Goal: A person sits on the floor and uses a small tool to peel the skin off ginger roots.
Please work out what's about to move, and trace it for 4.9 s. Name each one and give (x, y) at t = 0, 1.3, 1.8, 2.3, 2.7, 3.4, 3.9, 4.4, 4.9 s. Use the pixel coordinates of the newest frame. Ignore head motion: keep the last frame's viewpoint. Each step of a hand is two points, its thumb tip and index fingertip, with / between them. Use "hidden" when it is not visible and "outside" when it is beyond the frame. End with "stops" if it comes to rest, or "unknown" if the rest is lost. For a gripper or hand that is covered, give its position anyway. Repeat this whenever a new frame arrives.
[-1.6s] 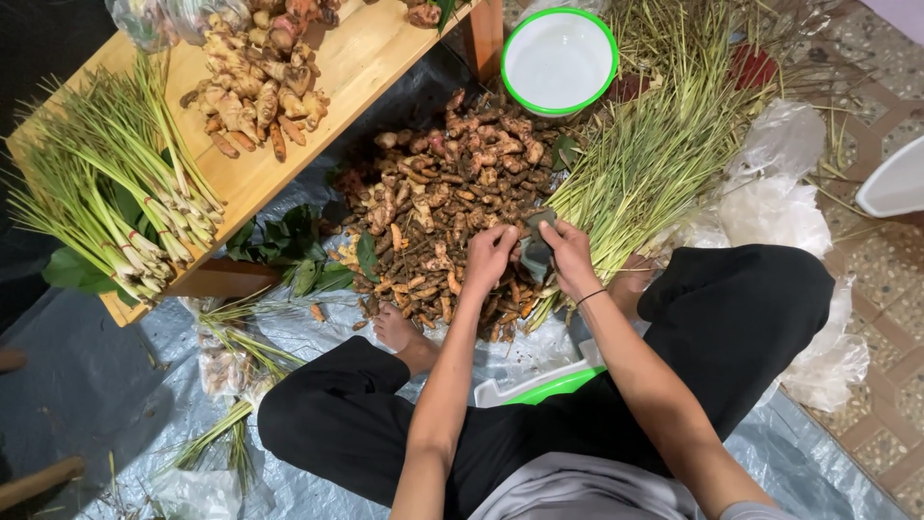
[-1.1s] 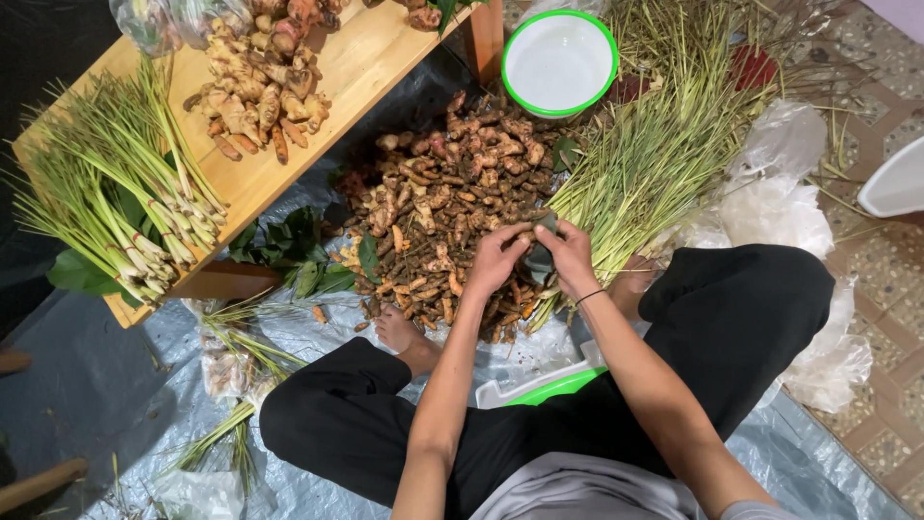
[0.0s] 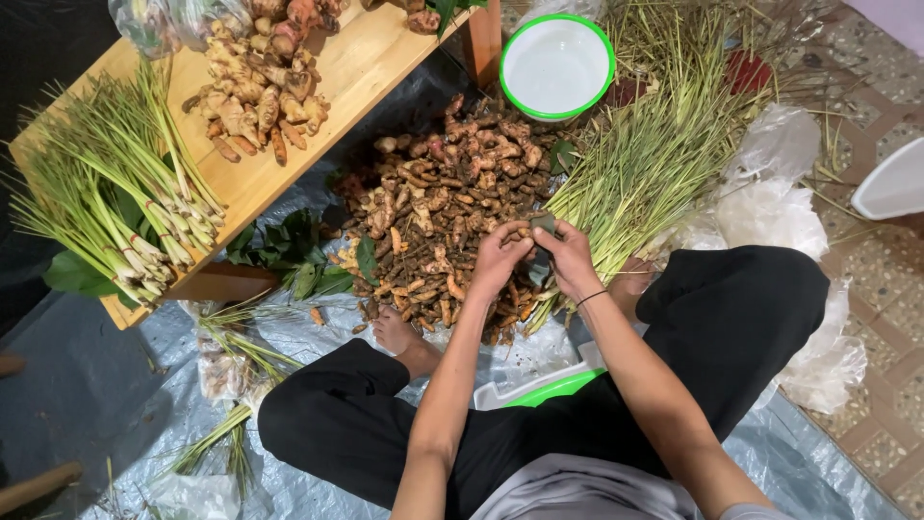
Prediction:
small brown root piece: (521, 233) (520, 237) (521, 231) (524, 230) (517, 232) (519, 230) (522, 229) (513, 223) (498, 228)
left hand: (529, 240)/(526, 226) (535, 249)/(526, 223) (523, 238)/(525, 228) (518, 234)/(524, 227) (515, 229)/(521, 227) (527, 238)/(522, 228) (536, 245)/(530, 224) (512, 227)/(518, 222) (472, 214)/(496, 210)
right hand: (534, 229)/(539, 225) (531, 229)/(535, 227) (535, 222)/(536, 218) (538, 225)/(538, 221) (530, 225)/(531, 221) (529, 227)/(526, 233) (535, 229)/(534, 232) (551, 215)/(545, 226) (546, 220)/(538, 222)

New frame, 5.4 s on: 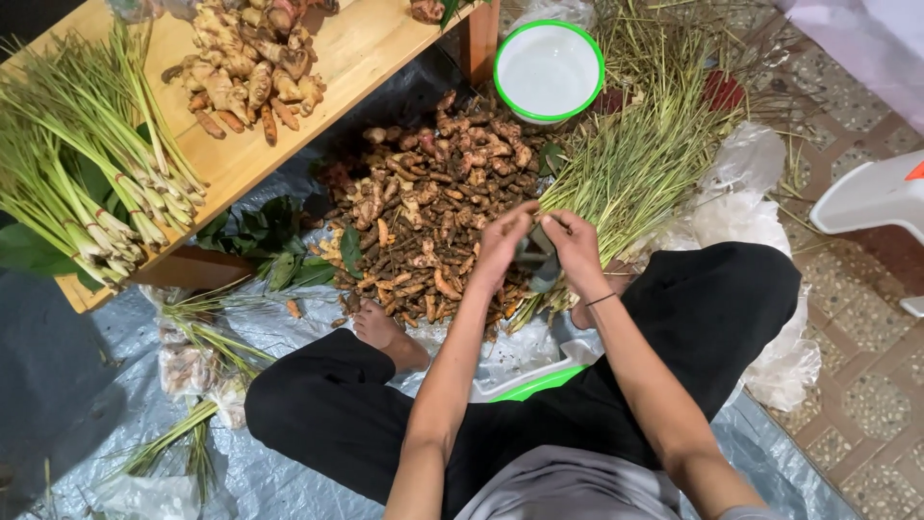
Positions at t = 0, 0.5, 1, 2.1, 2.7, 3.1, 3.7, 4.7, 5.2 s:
dark grey cloth: (539, 257) (539, 258) (533, 248) (508, 278) (525, 257) (523, 274) (530, 236) (517, 242) (527, 242)
small brown root piece: hidden hidden hidden hidden hidden (506, 224) (496, 218) (498, 206) (512, 208)
left hand: (538, 209)/(545, 197) (545, 228)/(551, 232) (521, 221)/(526, 219) (501, 209)/(517, 204) (517, 211)/(525, 220) (530, 221)/(539, 218) (477, 200)/(496, 198) (491, 195)/(511, 194) (508, 215)/(521, 231)
right hand: (544, 216)/(539, 215) (559, 201)/(560, 191) (558, 207)/(549, 205) (504, 275)/(518, 284) (523, 266)/(525, 263) (535, 243)/(524, 245) (546, 224)/(543, 209) (508, 239)/(509, 219) (525, 225)/(542, 202)

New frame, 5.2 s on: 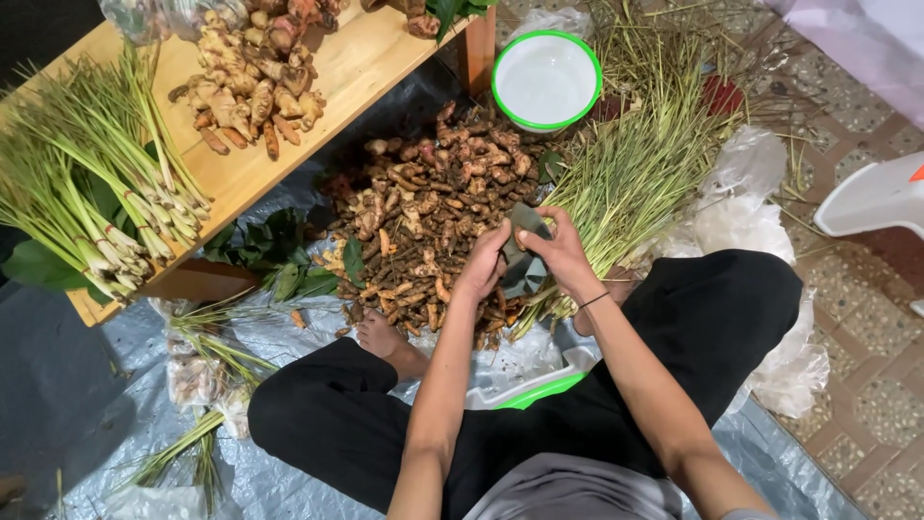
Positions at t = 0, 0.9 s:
small brown root piece: (507, 215) (531, 218)
left hand: (505, 222)/(518, 238) (505, 215)/(517, 215)

